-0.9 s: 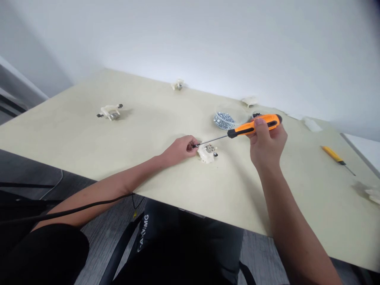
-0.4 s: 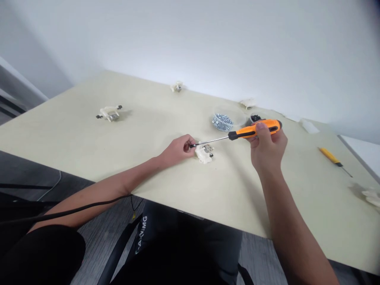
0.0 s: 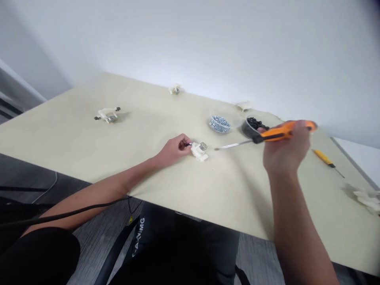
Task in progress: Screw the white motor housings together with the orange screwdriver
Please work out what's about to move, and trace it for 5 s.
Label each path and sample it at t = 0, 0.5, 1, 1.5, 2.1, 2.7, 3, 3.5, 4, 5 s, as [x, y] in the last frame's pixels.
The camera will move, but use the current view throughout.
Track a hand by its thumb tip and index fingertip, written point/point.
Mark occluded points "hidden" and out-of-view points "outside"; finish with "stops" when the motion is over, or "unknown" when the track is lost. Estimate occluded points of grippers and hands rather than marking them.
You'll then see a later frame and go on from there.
orange and black screwdriver: [268, 136] [228, 154] [238, 155] [237, 156] [239, 161] [237, 160] [237, 160] [292, 141] [276, 158] [260, 161]
white motor housing: [199, 151] [213, 156] [217, 155] [220, 154] [219, 154] [218, 155] stops
left hand: [190, 148]/[189, 146] [206, 149]/[205, 146] [219, 145]/[217, 144] [221, 143]/[223, 147] [222, 141]/[222, 143] [221, 140]/[220, 143] [223, 141]/[220, 144] [221, 141]/[219, 144] stops
right hand: [292, 122]/[284, 127] [210, 145]/[213, 143] [223, 143]/[224, 142] [224, 142]/[225, 141] [226, 145]/[228, 145] [224, 146]/[227, 146] [222, 146]/[227, 147] [325, 123]/[298, 128] [285, 163]/[283, 161] [271, 166]/[272, 164]

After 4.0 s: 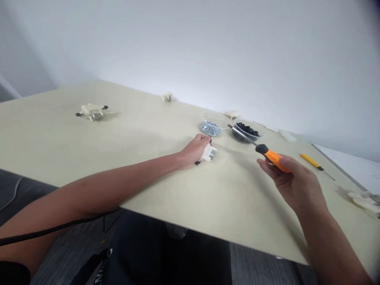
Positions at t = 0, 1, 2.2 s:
orange and black screwdriver: [269, 154] [253, 160] [251, 159]
left hand: [210, 138]/[209, 143] [211, 138]/[210, 144] [214, 155]/[211, 143]
right hand: [278, 158]/[276, 157] [265, 163]/[266, 161] [264, 166]/[269, 155]

